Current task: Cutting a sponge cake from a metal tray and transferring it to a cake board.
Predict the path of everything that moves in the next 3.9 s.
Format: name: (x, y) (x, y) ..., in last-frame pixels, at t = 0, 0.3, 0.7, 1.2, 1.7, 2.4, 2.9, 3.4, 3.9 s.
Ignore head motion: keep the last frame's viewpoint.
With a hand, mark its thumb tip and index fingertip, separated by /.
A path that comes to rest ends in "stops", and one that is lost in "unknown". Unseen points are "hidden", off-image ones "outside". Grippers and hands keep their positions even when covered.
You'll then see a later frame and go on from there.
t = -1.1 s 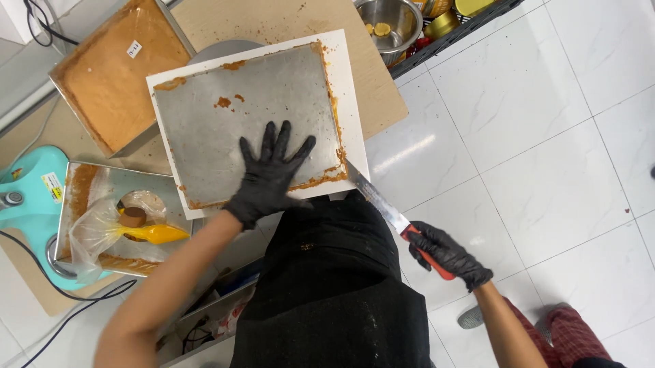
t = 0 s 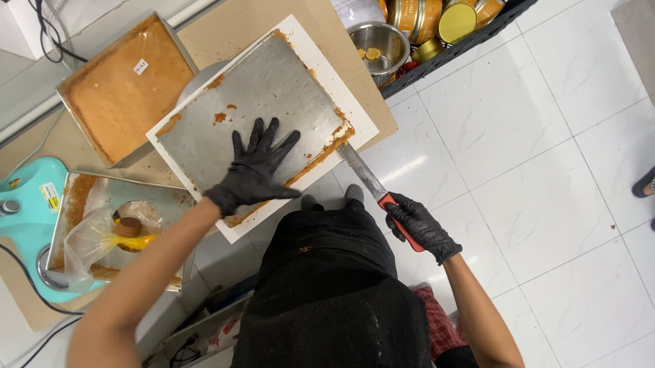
red-handled long knife: (381, 195) (389, 185) (415, 190) (404, 178) (404, 175) (379, 161) (370, 166) (368, 176) (365, 187)
upside-down metal baking tray with cake: (254, 129) (259, 127) (266, 129) (268, 120) (265, 117) (262, 108) stops
white rectangular cake board: (262, 129) (265, 127) (272, 129) (272, 121) (268, 119) (265, 111) stops
left hand: (298, 199)/(292, 135) (226, 234)/(263, 174) (238, 230)/(276, 178) (249, 223)/(280, 172) (256, 221)/(282, 167) (286, 211)/(291, 150) (293, 205)/(293, 145) stops
right hand: (389, 207)/(381, 197) (396, 189)/(387, 183) (425, 196)/(419, 188) (416, 191)/(411, 181) (414, 187)/(408, 176) (385, 177)/(380, 167) (377, 185)/(371, 174) (374, 193)/(367, 186) (372, 204)/(365, 198)

